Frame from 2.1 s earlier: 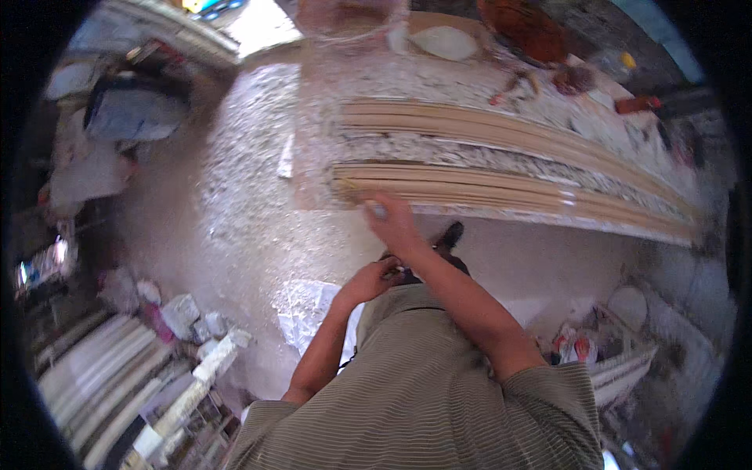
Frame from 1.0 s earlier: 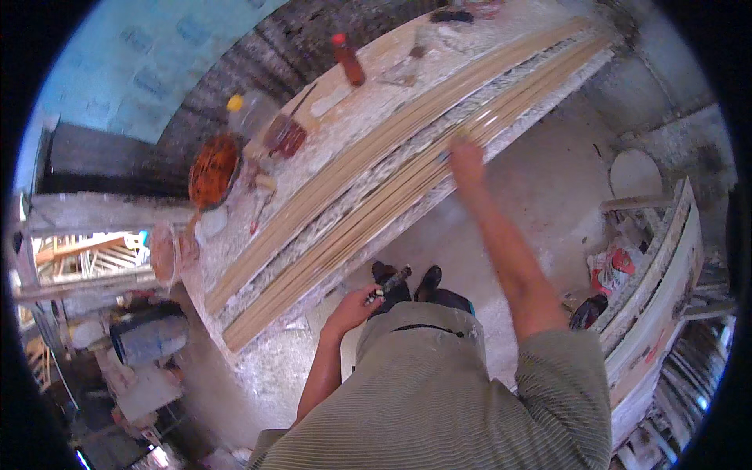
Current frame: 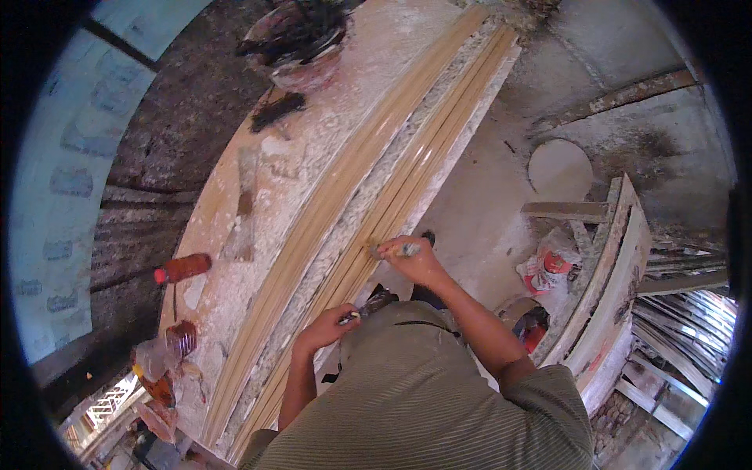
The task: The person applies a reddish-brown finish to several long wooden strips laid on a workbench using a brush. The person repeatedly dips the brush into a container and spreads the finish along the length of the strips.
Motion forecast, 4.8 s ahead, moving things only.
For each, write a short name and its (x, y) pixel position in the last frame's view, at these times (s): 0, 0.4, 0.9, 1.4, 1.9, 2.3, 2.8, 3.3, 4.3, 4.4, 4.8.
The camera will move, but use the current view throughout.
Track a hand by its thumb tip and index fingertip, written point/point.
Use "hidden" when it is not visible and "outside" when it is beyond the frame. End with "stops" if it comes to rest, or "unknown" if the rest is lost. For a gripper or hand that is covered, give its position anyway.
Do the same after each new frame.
paintbrush with blue-white handle: (390, 250) (480, 90) (503, 26) (496, 19) (437, 122) (317, 302) (255, 425) (223, 461) (220, 419) (219, 398) (209, 451)
dark metal putty knife: (369, 308) (424, 190) (483, 133) (480, 136) (427, 233) (375, 359) (315, 428) (278, 462) (256, 467) stops
left hand: (361, 322)/(359, 315) (421, 205)/(417, 205) (491, 143)/(483, 143) (492, 148)/(480, 150) (440, 245)/(431, 243) (390, 366)/(387, 363) (322, 432)/(320, 427) (282, 466)/(281, 462) outside/(260, 469) outside/(259, 467) (256, 468)/(255, 463)
right hand: (393, 248)/(389, 244) (480, 88)/(481, 88) (501, 31)/(504, 27) (493, 26)/(492, 20) (432, 126)/(428, 123) (315, 312)/(312, 310) (255, 429)/(254, 428) (225, 464)/(227, 456) (215, 421)/(217, 415) (219, 400)/(221, 395) (210, 451)/(209, 448)

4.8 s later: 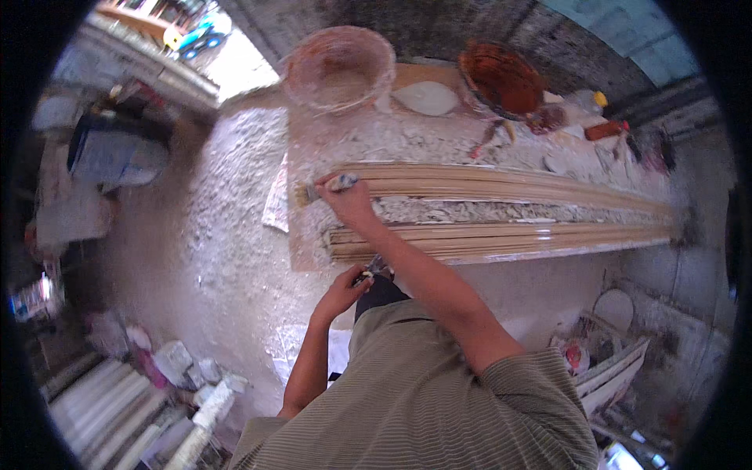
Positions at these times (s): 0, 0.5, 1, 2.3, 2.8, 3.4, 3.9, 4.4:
paintbrush with blue-white handle: (325, 188) (512, 195) (577, 197) (609, 202) (614, 207) (638, 210) (669, 216) (665, 212)
dark metal putty knife: (371, 269) (399, 259) (463, 239) (574, 231) (608, 227) (620, 226) (636, 216) (654, 230)
left hand: (371, 281)/(369, 274) (392, 277)/(392, 268) (459, 255)/(455, 251) (571, 242)/(566, 236) (608, 237)/(605, 234) (619, 236)/(616, 230) (637, 226)/(635, 222) (656, 237)/(653, 233)
right hand: (333, 189)/(335, 185) (507, 193)/(514, 187) (579, 194)/(579, 196) (607, 200)/(607, 199) (616, 207)/(617, 202) (637, 212)/(639, 207) (666, 212)/(666, 213) (664, 210)/(664, 210)

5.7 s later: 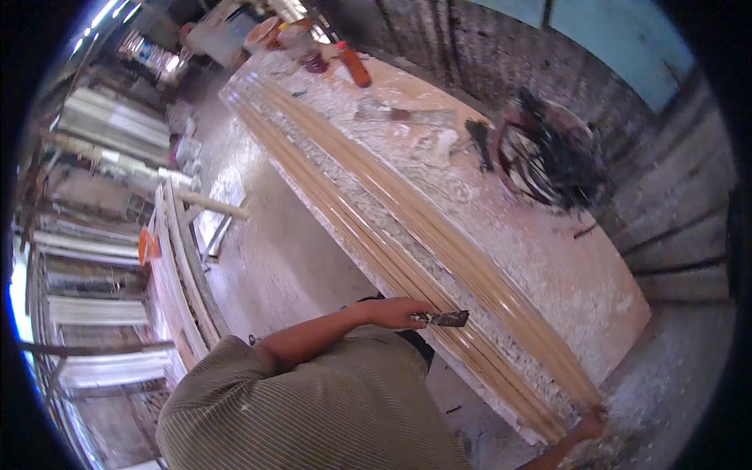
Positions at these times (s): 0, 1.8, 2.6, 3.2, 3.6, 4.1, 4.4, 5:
paintbrush with blue-white handle: (597, 414) (260, 82) (255, 74) (242, 68) (279, 92) (277, 110) (271, 124) (231, 87)
dark metal putty knife: (442, 318) (221, 125) (220, 106) (226, 102) (242, 82) (246, 72) (255, 73) (261, 74)
left hand: (426, 327)/(435, 317) (214, 129)/(218, 130) (212, 111)/(217, 110) (219, 106)/(226, 104) (234, 86)/(240, 84) (239, 75)/(245, 72) (247, 75)/(254, 73) (255, 76)/(261, 74)
right hand: (593, 382)/(596, 388) (259, 83)/(262, 79) (253, 72)/(258, 74) (242, 67)/(245, 69) (279, 87)/(282, 94) (279, 106)/(284, 105) (271, 120)/(276, 121) (231, 88)/(232, 85)

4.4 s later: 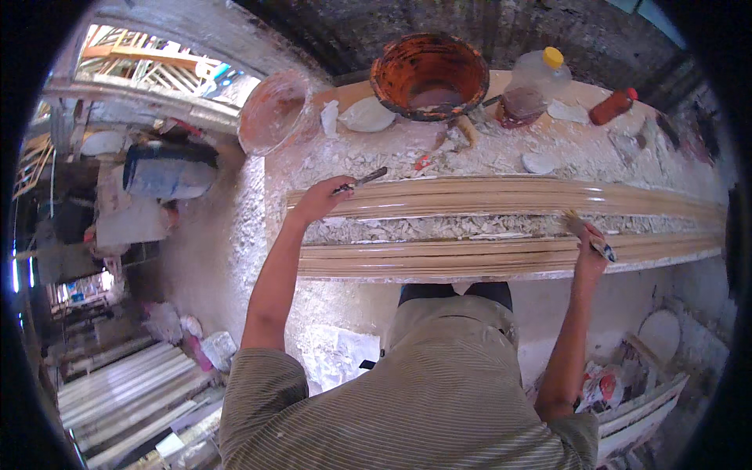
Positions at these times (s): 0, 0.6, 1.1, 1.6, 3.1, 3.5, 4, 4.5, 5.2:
paintbrush with blue-white handle: (587, 235) (409, 236) (481, 257) (480, 269) (486, 165) (526, 188) (673, 197) (623, 190) (716, 210)
dark metal putty knife: (362, 180) (387, 174) (366, 171) (371, 175) (319, 190) (389, 207) (518, 260) (540, 249) (657, 240)
left hand: (350, 194)/(351, 182) (376, 185)/(379, 175) (355, 182)/(358, 172) (358, 188)/(360, 177) (316, 210)/(317, 205) (384, 226)/(383, 222) (522, 274)/(517, 263) (548, 260)/(540, 257) (660, 245)/(656, 248)
right hand: (584, 230)/(585, 226) (412, 238)/(411, 230) (478, 257)/(483, 252) (476, 269)/(480, 264) (468, 176)/(468, 163) (521, 189)/(525, 183) (668, 196)/(671, 198) (628, 188)/(624, 190) (717, 207)/(717, 211)

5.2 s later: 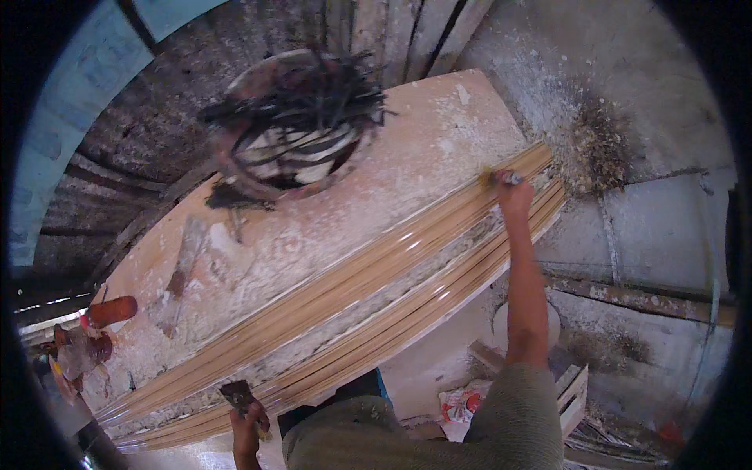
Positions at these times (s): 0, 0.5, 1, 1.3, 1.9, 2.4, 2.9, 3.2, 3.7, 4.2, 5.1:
paintbrush with blue-white handle: (501, 177) (566, 150) (522, 186) (410, 237) (557, 154) (406, 264) (134, 392) (106, 412) (113, 419) (267, 347) (523, 239)
dark metal putty knife: (242, 403) (294, 388) (274, 417) (234, 423) (261, 388) (244, 438) outside outside outside (221, 448) (347, 347)
left hand: (254, 405)/(254, 407) (308, 393)/(311, 400) (292, 423)/(299, 426) (247, 424)/(252, 427) (277, 396)/(276, 392) (256, 445)/(264, 443) outside outside outside/(184, 469) (230, 456)/(223, 447) (346, 368)/(336, 347)
right hand: (498, 172)/(504, 176) (558, 147)/(567, 151) (515, 188)/(509, 176) (410, 240)/(410, 236) (551, 145)/(556, 142) (401, 266)/(397, 257) (133, 394)/(133, 391) (105, 416)/(107, 411) (114, 420)/(113, 417) (265, 347)/(259, 343) (512, 242)/(516, 234)

